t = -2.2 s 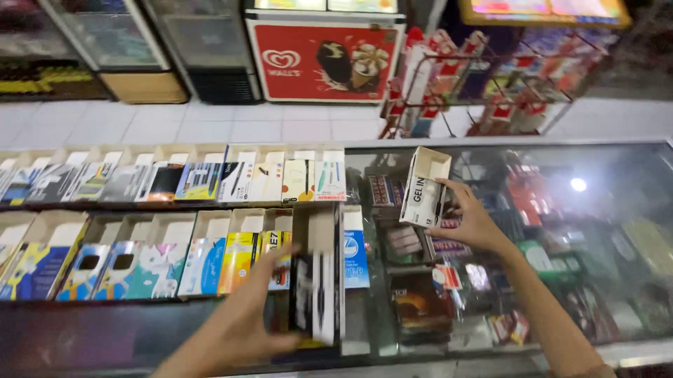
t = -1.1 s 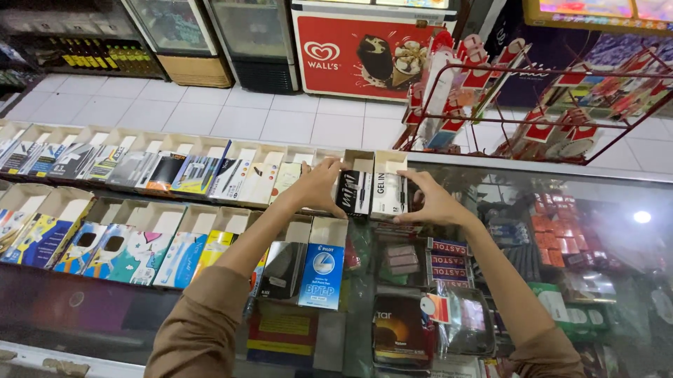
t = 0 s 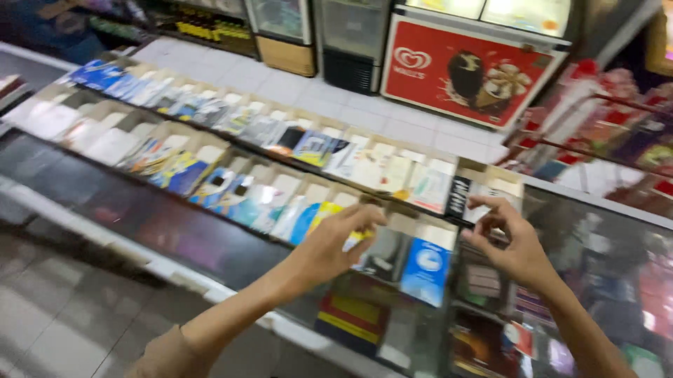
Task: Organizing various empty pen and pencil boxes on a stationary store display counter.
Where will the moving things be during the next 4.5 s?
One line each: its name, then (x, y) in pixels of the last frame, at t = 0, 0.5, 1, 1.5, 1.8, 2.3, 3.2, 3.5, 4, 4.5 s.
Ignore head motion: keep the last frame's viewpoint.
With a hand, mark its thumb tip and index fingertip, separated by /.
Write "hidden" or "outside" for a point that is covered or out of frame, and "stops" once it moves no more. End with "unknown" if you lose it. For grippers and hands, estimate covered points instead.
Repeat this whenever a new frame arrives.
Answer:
left hand: (372, 242)/(385, 223) (107, 337)/(110, 312) outside outside outside outside outside outside outside outside
right hand: (464, 239)/(470, 198) (244, 287)/(227, 257) (87, 245)/(56, 229) outside outside outside outside outside outside outside

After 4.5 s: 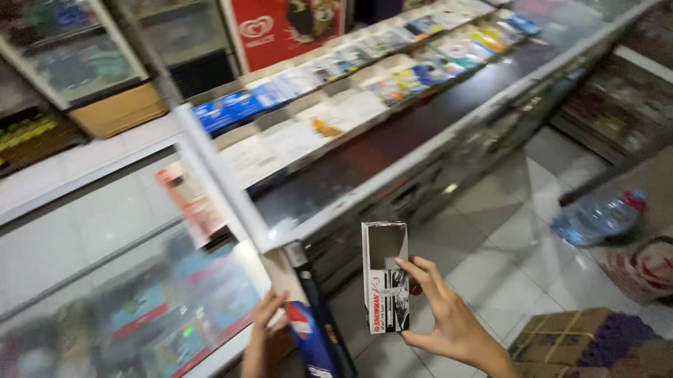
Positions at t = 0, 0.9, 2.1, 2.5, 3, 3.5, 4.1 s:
blue 'BIG' pen box: (310, 320) (582, 80) (526, 19) (520, 21) (523, 17) outside hidden
black-and-white Snowman box with red lettering: (386, 278) (566, 155) (549, 6) (536, 11) (536, 10) outside hidden
left hand: (294, 307)/(293, 291) (587, 109)/(570, 71) (538, 40)/(514, 19) (534, 42)/(506, 21) (536, 37)/(508, 17) outside (571, 94)/(563, 96)
right hand: (407, 333)/(400, 261) (563, 187)/(580, 149) (559, 28)/(543, 3) (551, 30)/(529, 6) (550, 27)/(527, 5) (571, 9)/outside (525, 102)/(524, 105)

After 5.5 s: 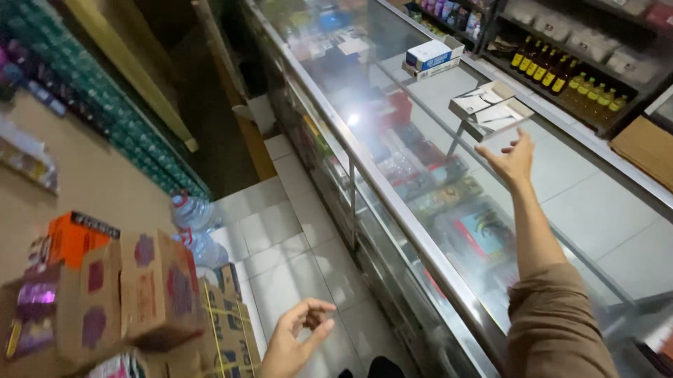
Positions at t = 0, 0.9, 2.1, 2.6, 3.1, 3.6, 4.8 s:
white Snowman V5 pen box with black side: (481, 100) (477, 103) (493, 293) outside hidden hidden hidden
white and grey Snowman pen box: (500, 118) (505, 119) outside outside hidden hidden hidden
left hand: (332, 327)/(336, 313) (446, 121)/(476, 80) (429, 293)/(491, 267) outside unknown
right hand: (477, 147)/(519, 131) (478, 146)/(523, 122) outside unknown

